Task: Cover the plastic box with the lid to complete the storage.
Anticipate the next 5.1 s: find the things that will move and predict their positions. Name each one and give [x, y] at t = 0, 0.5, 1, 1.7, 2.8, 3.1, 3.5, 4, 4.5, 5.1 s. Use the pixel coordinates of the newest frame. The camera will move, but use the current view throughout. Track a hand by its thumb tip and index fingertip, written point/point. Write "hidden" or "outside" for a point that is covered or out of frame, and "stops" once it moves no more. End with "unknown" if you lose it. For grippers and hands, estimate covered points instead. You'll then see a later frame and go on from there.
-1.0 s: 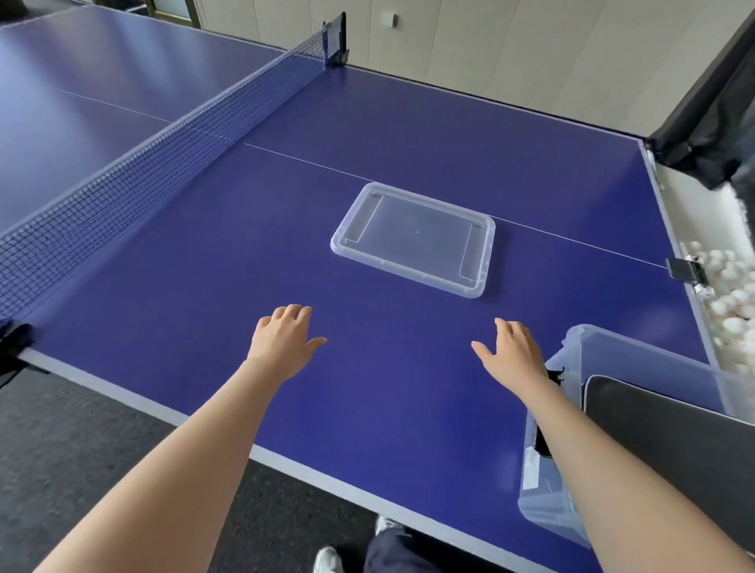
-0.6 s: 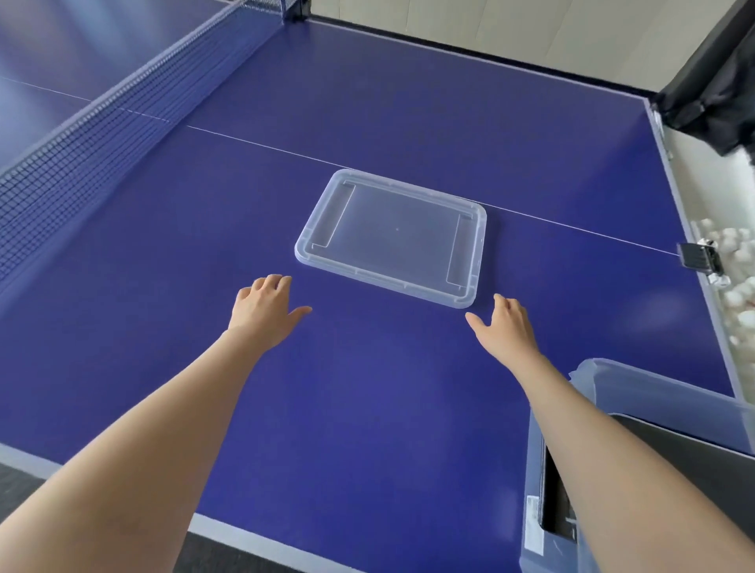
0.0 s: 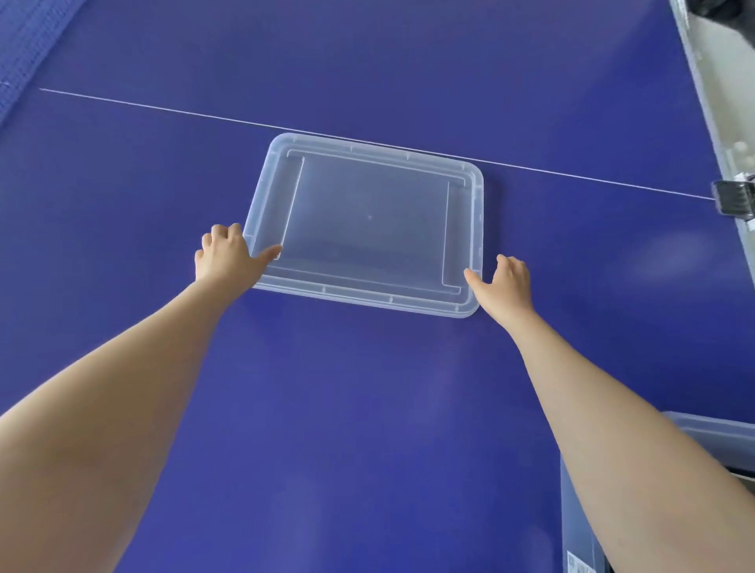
clear plastic lid: [366, 223] [368, 224] [374, 242] [481, 357] outside outside outside outside outside outside
left hand: [277, 244]/[235, 233] [288, 242]/[243, 232] [281, 269]/[226, 249] [336, 407]/[260, 377] outside outside outside outside outside outside
right hand: [469, 267]/[499, 259] [457, 267]/[486, 253] [488, 289]/[519, 271] [674, 406]/[728, 367] outside outside outside outside outside outside

